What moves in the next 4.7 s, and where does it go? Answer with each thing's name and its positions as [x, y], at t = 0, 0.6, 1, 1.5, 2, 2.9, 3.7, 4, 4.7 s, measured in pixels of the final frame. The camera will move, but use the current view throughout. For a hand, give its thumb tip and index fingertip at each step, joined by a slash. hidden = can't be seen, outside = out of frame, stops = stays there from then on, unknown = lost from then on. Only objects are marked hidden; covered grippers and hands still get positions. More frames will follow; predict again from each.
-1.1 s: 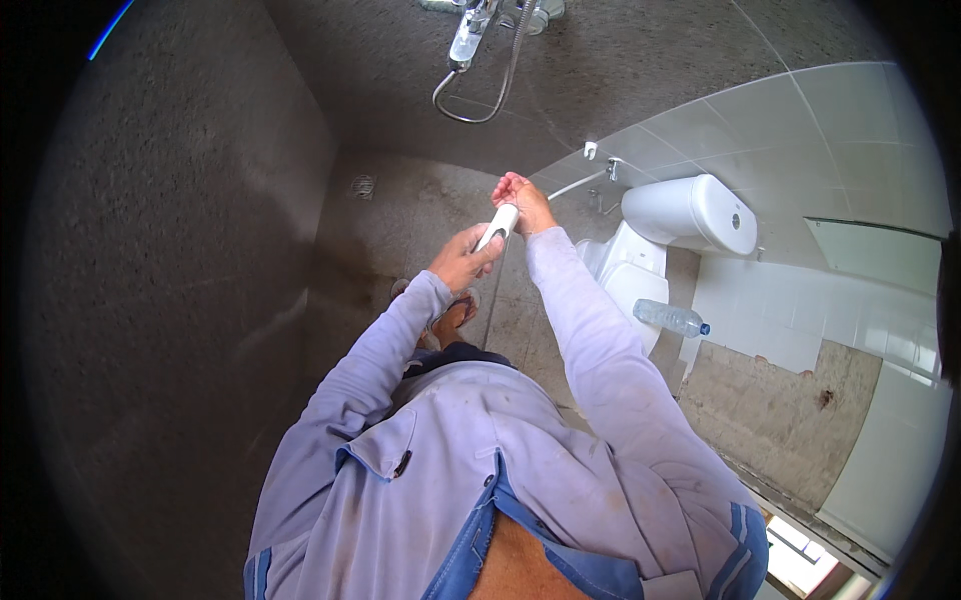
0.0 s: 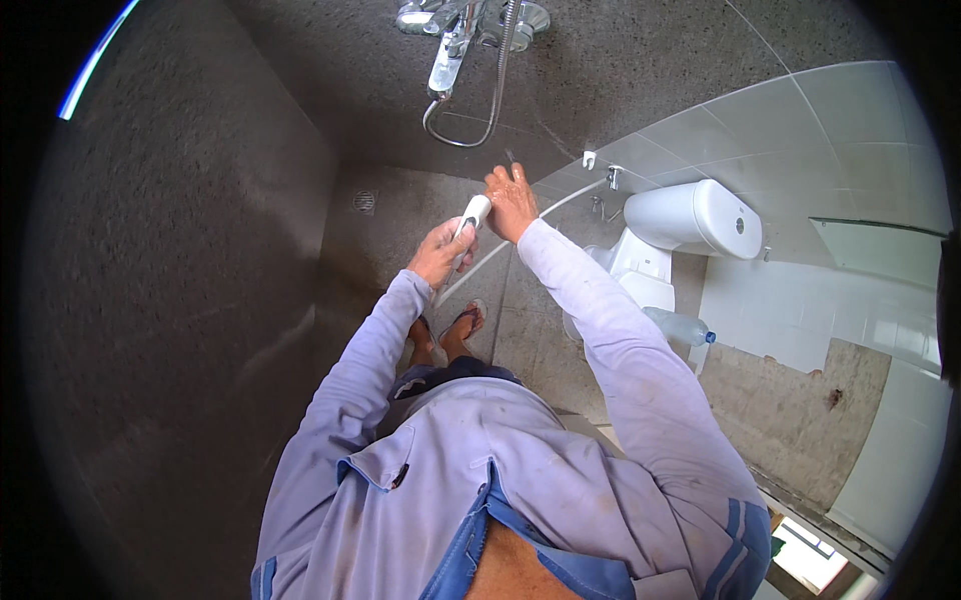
white handheld bidet sprayer: [468, 223] [483, 201] [552, 193] [508, 243] [522, 239] [530, 251] [539, 304] [557, 308] [535, 315]
left hand: [474, 226]/[479, 236] [489, 193]/[500, 201] [506, 204]/[515, 173] [471, 219]/[483, 202] [461, 194]/[463, 185] [453, 201]/[461, 195] [324, 339]/[324, 342] [364, 321]/[362, 320] [379, 316]/[374, 314]
right hand: [482, 196]/[485, 192] [510, 197]/[497, 196] [549, 206]/[539, 208] [516, 250]/[510, 261] [534, 242]/[526, 261] [542, 251]/[529, 270] [548, 297]/[537, 317] [564, 300]/[552, 316] [543, 309]/[534, 325]

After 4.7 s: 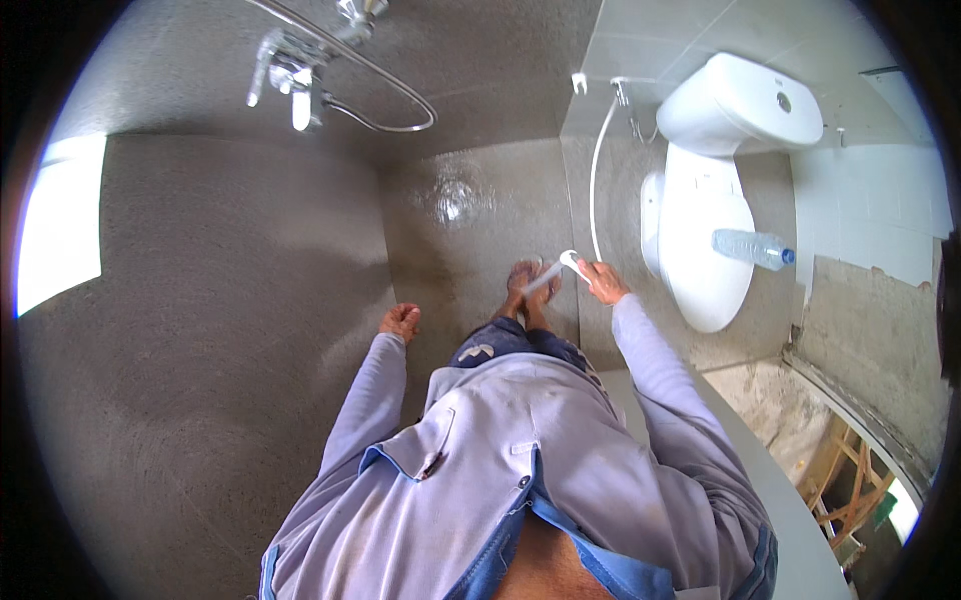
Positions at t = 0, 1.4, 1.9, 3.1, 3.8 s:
white handheld bidet sprayer: [577, 267] [592, 154] [565, 88] [567, 72] hidden
left hand: [418, 307]/[417, 306] [583, 168]/[587, 150] [550, 103]/[576, 87] [563, 81]/[580, 85] [751, 233]/[766, 216]
right hand: [580, 260]/[582, 278] [588, 391]/[582, 392] [579, 382]/[573, 379] [562, 428]/[562, 427] [601, 414]/[597, 408]

